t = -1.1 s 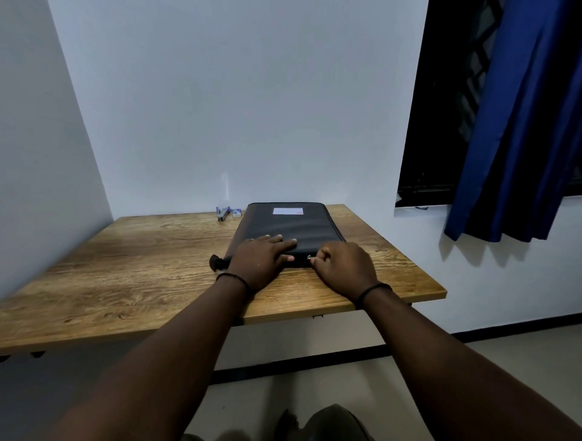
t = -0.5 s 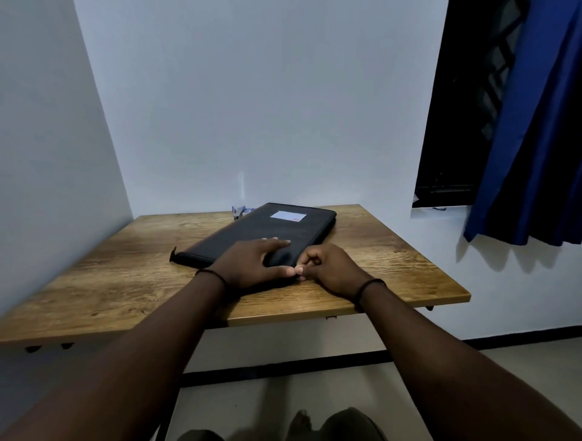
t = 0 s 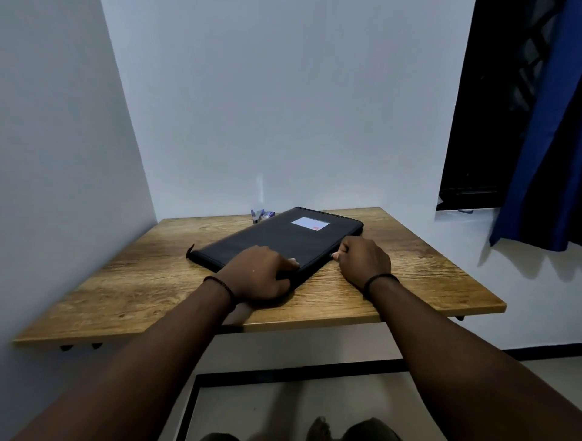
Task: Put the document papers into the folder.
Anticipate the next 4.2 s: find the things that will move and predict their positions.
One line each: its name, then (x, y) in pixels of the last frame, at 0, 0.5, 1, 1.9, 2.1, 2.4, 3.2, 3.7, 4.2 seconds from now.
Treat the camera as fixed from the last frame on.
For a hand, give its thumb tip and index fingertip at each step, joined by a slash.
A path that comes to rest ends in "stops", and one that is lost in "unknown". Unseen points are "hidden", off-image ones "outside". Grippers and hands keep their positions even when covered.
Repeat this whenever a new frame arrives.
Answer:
black zippered document folder: (280, 244) (287, 244) (264, 257) (259, 254) (256, 255) (253, 258) (272, 252) (328, 249) (335, 240)
left hand: (291, 277)/(299, 267) (314, 270)/(303, 252) (338, 273)/(324, 250) (346, 243)/(332, 230) (345, 244)/(333, 231) (340, 241)/(335, 232) (265, 233)/(238, 242) (300, 244)/(275, 260) (269, 224)/(263, 208)
right hand: (341, 252)/(345, 260) (344, 255)/(352, 263) (347, 272)/(353, 277) (360, 246)/(366, 248) (352, 235)/(353, 234) (344, 224)/(342, 222) (269, 252)/(299, 254) (302, 228)/(323, 224) (303, 220)/(314, 214)

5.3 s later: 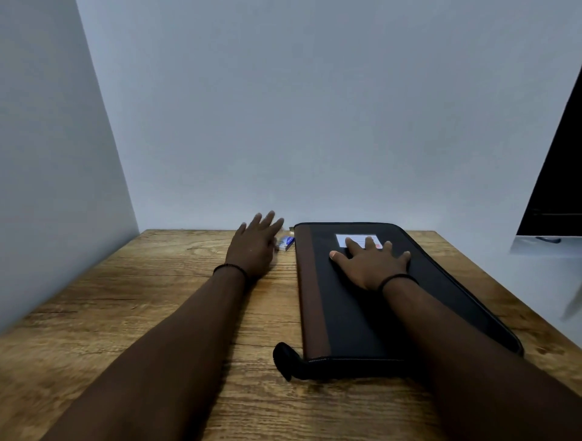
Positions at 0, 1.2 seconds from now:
left hand: (272, 241)/(280, 219) (280, 245)/(278, 244)

